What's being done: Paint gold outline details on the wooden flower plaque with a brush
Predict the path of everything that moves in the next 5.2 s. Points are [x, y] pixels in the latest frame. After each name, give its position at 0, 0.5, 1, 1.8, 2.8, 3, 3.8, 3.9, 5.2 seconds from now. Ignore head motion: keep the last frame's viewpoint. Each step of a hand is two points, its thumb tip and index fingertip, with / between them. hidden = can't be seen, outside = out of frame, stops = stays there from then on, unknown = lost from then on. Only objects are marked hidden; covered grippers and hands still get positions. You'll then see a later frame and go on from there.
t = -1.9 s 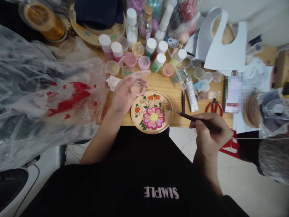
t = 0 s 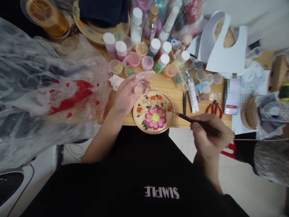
round wooden flower plaque: [154, 112] [154, 112] [154, 112] [152, 112] [159, 111] stops
small clear paint cup with hinged lid: [141, 88] [141, 88] [139, 87] [140, 88] [143, 117] [140, 103] [155, 79] stops
dark-handled palette knife: [193, 121] [193, 121] [210, 120] [172, 135] [194, 123] [199, 120] [199, 119] [200, 118] [200, 115]
left hand: [138, 77]/[146, 83] [138, 75]/[145, 83] [139, 73]/[144, 82] [139, 78]/[143, 83] [145, 107]/[147, 112] [142, 93]/[144, 99] [155, 67]/[161, 76] stops
right hand: [193, 123]/[189, 119] [194, 122]/[190, 119] [217, 122]/[215, 121] [180, 142]/[181, 140] [208, 126]/[206, 124] [211, 121]/[208, 120] [214, 113]/[207, 117] [213, 113]/[207, 117] [209, 112]/[206, 115]

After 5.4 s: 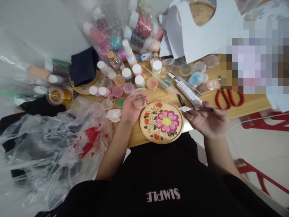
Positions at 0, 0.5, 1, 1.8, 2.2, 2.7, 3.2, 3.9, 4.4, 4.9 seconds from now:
dark-handled palette knife: [198, 109] [195, 108] [192, 107] [187, 110] [188, 111] [188, 119] [188, 121] stops
right hand: [209, 107]/[208, 107] [211, 107]/[206, 106] [212, 109]/[206, 107] [205, 111]/[202, 112] [206, 112]/[201, 113] [205, 117]/[200, 117] [205, 117]/[200, 118] [205, 114]/[203, 119] [203, 113]/[201, 118] [202, 112]/[201, 118]

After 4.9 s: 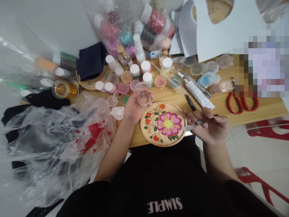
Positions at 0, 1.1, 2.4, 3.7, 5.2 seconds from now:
small clear paint cup with hinged lid: [144, 99] [148, 102] stops
dark-handled palette knife: [200, 122] [178, 102] [181, 111] [201, 111] [184, 120]
left hand: [140, 87]/[148, 94] [149, 92]/[151, 95] [149, 94]/[151, 95] [148, 92]/[151, 95] [149, 90]/[151, 95]
right hand: [215, 114]/[212, 120] [182, 99]/[174, 101] [180, 111]/[173, 108] [211, 104]/[203, 108] [186, 118]/[181, 121]

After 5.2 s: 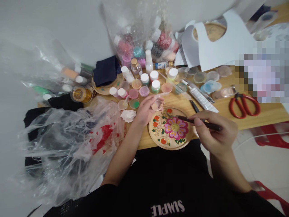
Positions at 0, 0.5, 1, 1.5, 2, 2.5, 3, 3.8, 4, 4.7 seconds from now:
dark-handled palette knife: [192, 121] [192, 122] [191, 121] [193, 119] [193, 119] [203, 110] [187, 106] [192, 106] [186, 107] [201, 113]
right hand: [193, 119]/[189, 122] [194, 119]/[189, 122] [193, 118]/[189, 121] [196, 116]/[190, 119] [196, 116]/[191, 119] [216, 102]/[207, 107] [191, 99]/[185, 104] [197, 99]/[191, 105] [192, 99]/[188, 106] [212, 109]/[209, 113]

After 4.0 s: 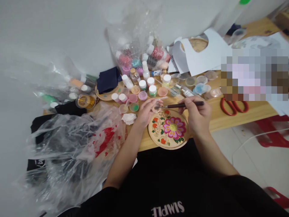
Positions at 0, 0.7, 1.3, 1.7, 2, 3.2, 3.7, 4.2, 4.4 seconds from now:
dark-handled palette knife: [180, 105] [194, 111] [192, 116] [191, 117] [190, 116] [191, 116] [192, 117] [189, 116] [189, 117]
right hand: [185, 98]/[181, 105] [203, 106]/[201, 110] [198, 111]/[193, 115] [195, 112]/[191, 116] [195, 111]/[190, 115] [196, 111]/[190, 115] [197, 111]/[191, 115] [194, 111]/[190, 115] [194, 112]/[189, 115]

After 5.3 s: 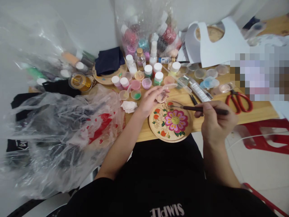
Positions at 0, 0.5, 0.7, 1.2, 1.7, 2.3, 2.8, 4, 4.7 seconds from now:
dark-handled palette knife: [198, 109] [197, 109] [197, 109] [198, 110] [196, 110] [199, 109] [213, 108] [192, 98] [200, 98]
right hand: [204, 103]/[197, 107] [204, 104]/[198, 107] [203, 104]/[196, 107] [204, 105]/[197, 109] [202, 105]/[195, 109] [205, 104]/[198, 109] [224, 105]/[217, 107] [200, 90]/[193, 98] [211, 92]/[205, 98]

